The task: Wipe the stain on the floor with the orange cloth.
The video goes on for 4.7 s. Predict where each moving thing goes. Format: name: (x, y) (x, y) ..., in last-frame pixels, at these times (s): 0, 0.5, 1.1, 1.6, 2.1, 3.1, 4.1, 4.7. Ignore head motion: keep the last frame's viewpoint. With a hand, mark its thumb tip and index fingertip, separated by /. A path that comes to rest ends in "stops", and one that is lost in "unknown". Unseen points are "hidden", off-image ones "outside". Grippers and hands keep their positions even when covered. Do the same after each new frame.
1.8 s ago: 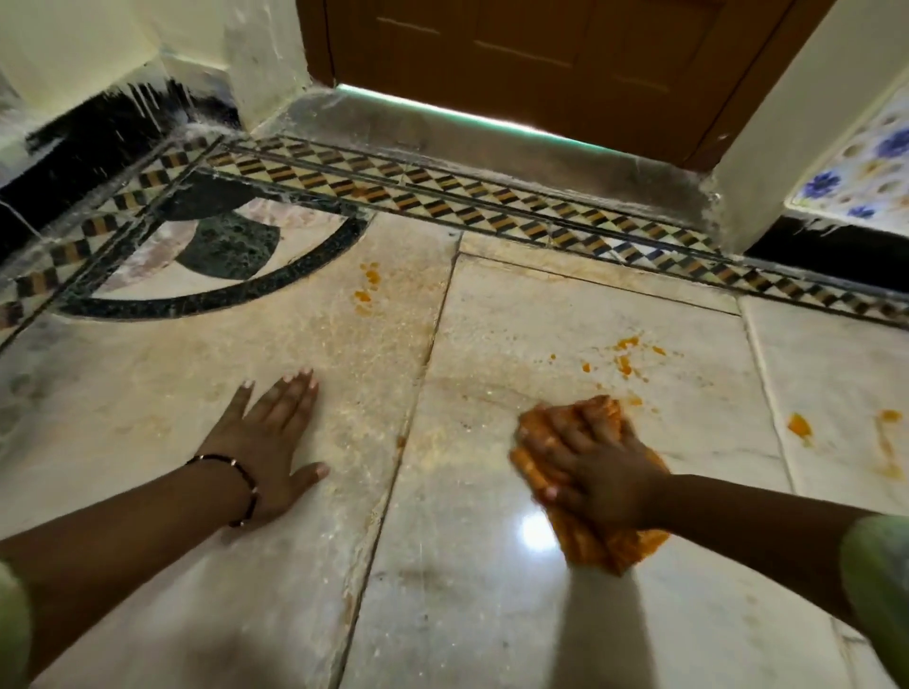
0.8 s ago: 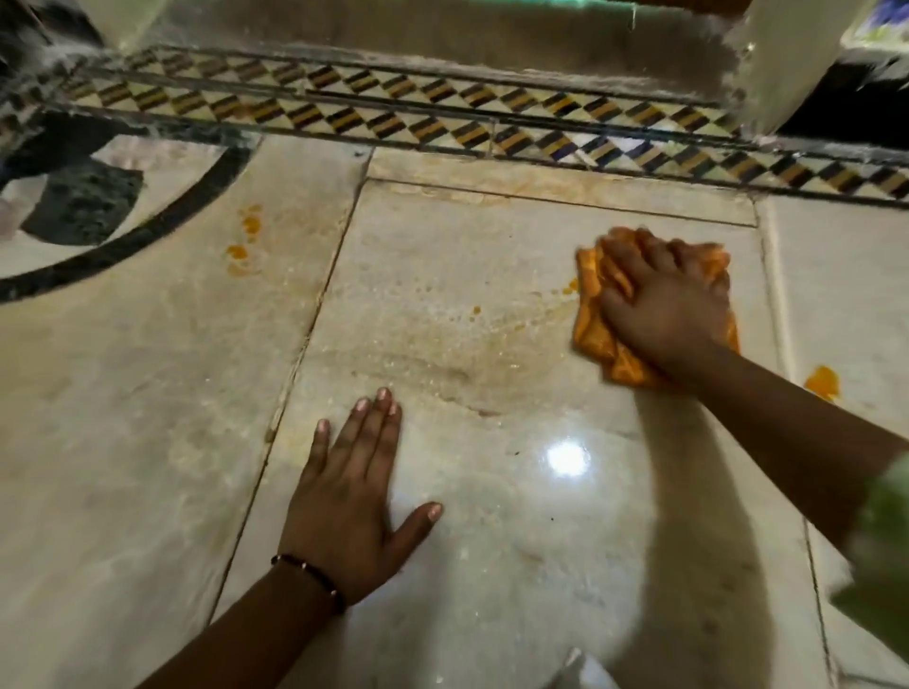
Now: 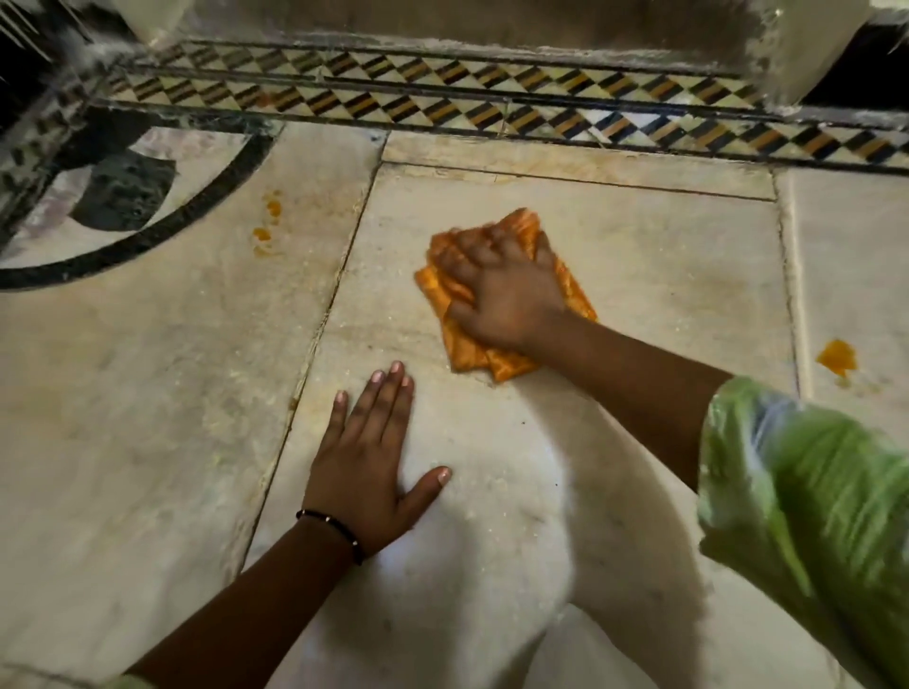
orange cloth: (501, 296) (623, 269) (677, 328) (618, 442) (449, 376) (469, 260) (363, 297) (342, 289)
left hand: (446, 460)/(407, 378) (447, 460)/(406, 378) (447, 461)/(406, 377) (439, 474)/(405, 368) (256, 371)/(251, 288) (247, 367)/(226, 311) stops
right hand: (445, 296)/(441, 244) (563, 257)/(575, 200) (630, 315)/(623, 253) (576, 468)/(533, 401) (396, 371)/(389, 310) (414, 233)/(457, 186) (331, 300)/(335, 245) (317, 290)/(301, 236)

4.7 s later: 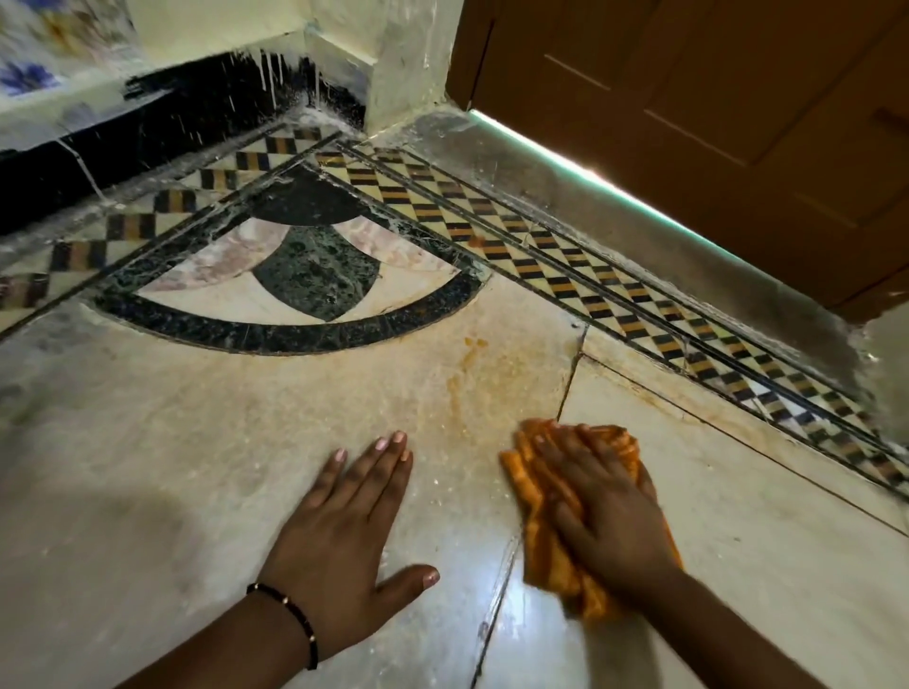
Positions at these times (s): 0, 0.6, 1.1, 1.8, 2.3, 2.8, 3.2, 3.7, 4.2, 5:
orange cloth: (588, 514) (570, 481) (483, 495) (581, 529) (483, 517) (444, 480) (597, 429) (666, 497) (517, 598) (496, 466)
left hand: (435, 560)/(402, 460) (376, 548)/(317, 449) (376, 546)/(320, 438) (381, 542)/(323, 434) (377, 543)/(324, 429) (377, 548)/(329, 429) (378, 549)/(329, 430) (379, 550)/(328, 427) (256, 603)/(203, 463) (242, 614)/(191, 472)
right hand: (550, 497)/(541, 427) (530, 481)/(518, 409) (442, 509)/(420, 436) (540, 520)/(528, 443) (433, 516)/(417, 435) (391, 462)/(387, 395) (571, 386)/(598, 358) (636, 448)/(657, 414) (469, 592)/(446, 521) (431, 434)/(440, 383)

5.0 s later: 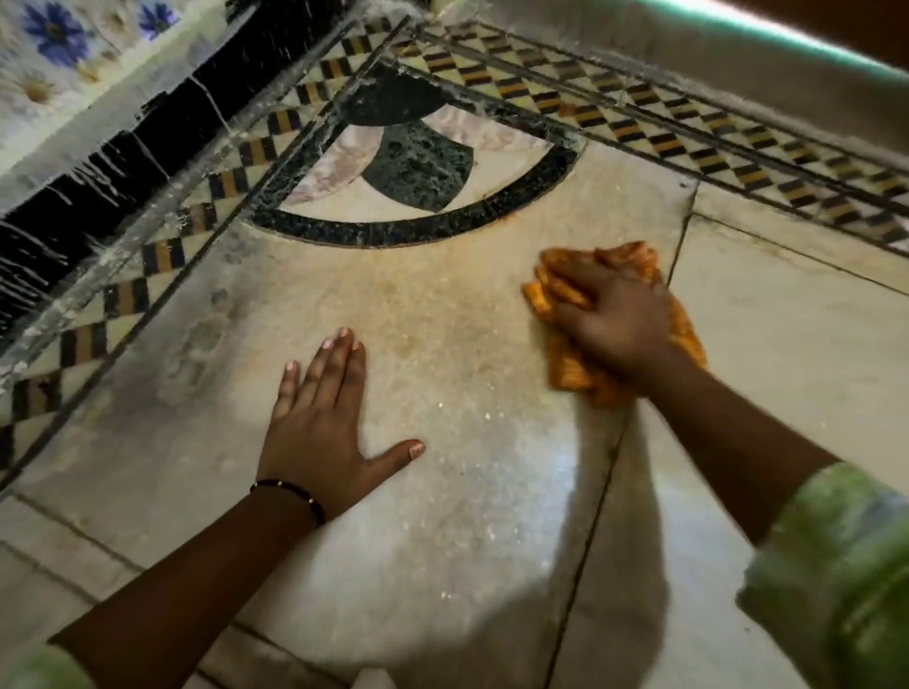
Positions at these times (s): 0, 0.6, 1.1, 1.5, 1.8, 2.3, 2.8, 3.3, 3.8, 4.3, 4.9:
orange cloth: (611, 321) outside outside outside outside outside outside outside outside outside outside
left hand: (421, 436)/(357, 344) (534, 467)/(502, 345) outside outside outside outside outside outside outside outside outside
right hand: (547, 298)/(548, 254) outside/(883, 621) outside outside outside outside outside outside outside outside outside

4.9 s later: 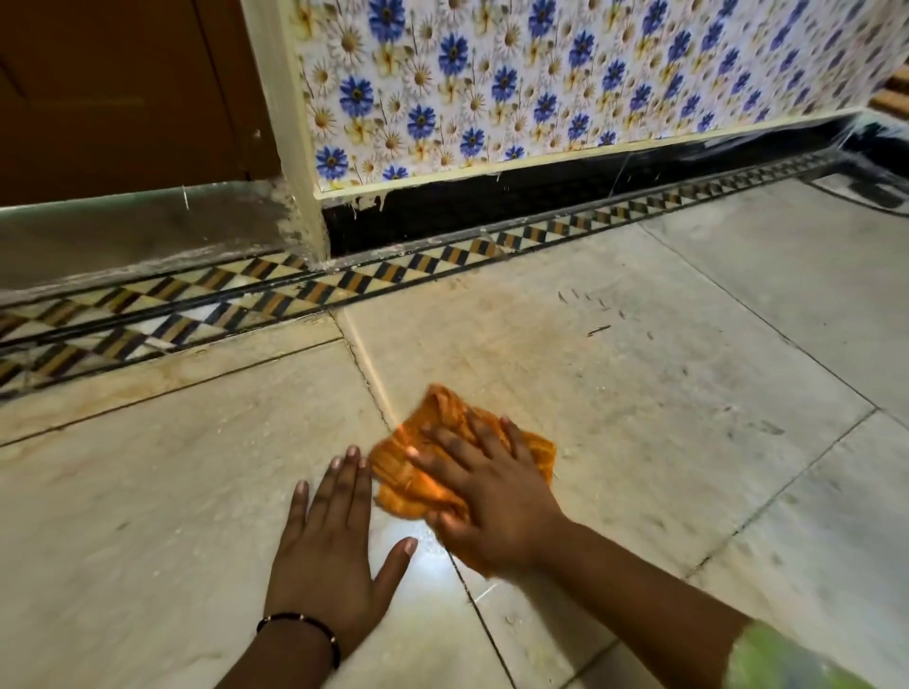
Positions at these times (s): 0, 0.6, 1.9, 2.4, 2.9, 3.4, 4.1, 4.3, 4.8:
orange cloth: (457, 462) (471, 472) (596, 429) (628, 458) (514, 448) (453, 443) (554, 448) (537, 387) (574, 456)
left hand: (407, 530)/(358, 471) (410, 527)/(363, 463) (409, 525)/(361, 462) (411, 526)/(361, 460) (412, 524)/(361, 457) (411, 523)/(359, 464) (413, 525)/(361, 460) (413, 529)/(360, 456) (232, 633)/(167, 548)
right hand: (429, 509)/(411, 443) (442, 525)/(417, 464) (546, 393)/(562, 359) (592, 420)/(595, 382) (479, 445)/(465, 393) (409, 456)/(383, 410) (517, 446)/(501, 398) (480, 363)/(493, 328) (519, 428)/(524, 383)

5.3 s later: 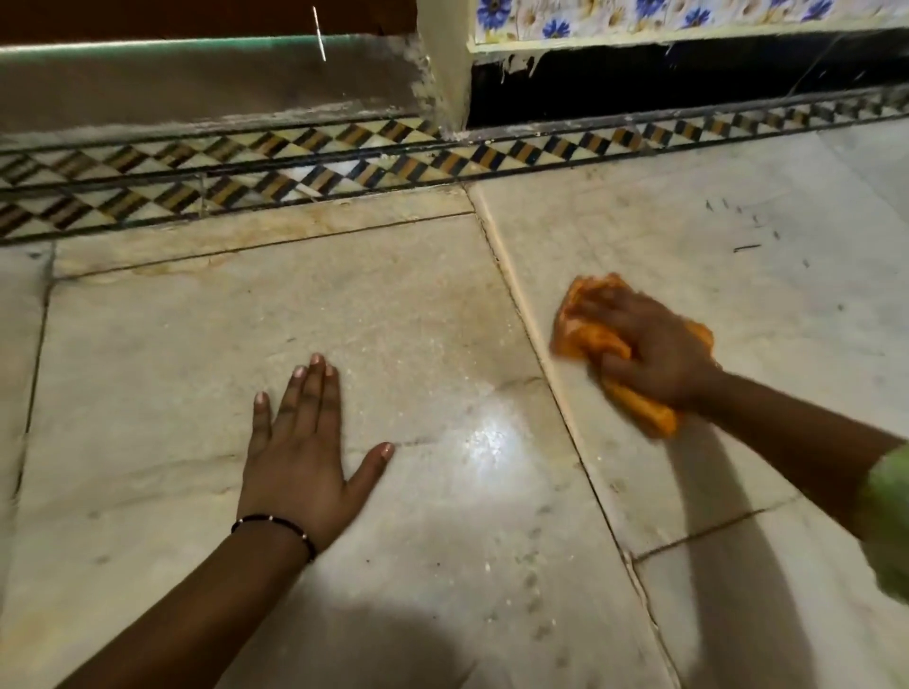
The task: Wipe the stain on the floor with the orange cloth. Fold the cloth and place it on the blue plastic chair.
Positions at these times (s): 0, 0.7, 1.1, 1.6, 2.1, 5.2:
orange cloth: (629, 351) (566, 278) (556, 428) (545, 482) (584, 393) hidden
right hand: (591, 354)/(573, 298) (511, 258)/(532, 217) (515, 456)/(495, 397) (505, 534)/(473, 461) (526, 389)/(524, 330) unknown

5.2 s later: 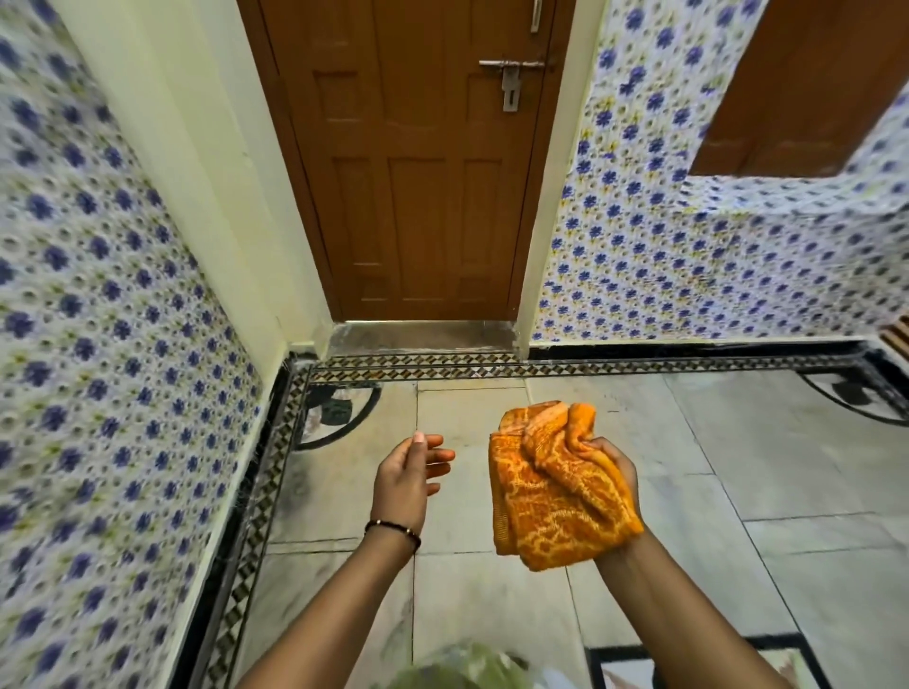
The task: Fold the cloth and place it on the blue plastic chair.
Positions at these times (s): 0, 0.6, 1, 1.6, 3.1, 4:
orange cloth: (558, 483) outside outside outside outside (618, 660)
left hand: (417, 431)/(444, 440) outside/(578, 672) outside outside/(585, 655) (441, 524)/(496, 569) (461, 580)/(475, 541)
right hand: (583, 444)/(565, 461) (701, 645)/outside outside/(706, 666) outside (694, 675)/(633, 586) (787, 608)/(786, 564)

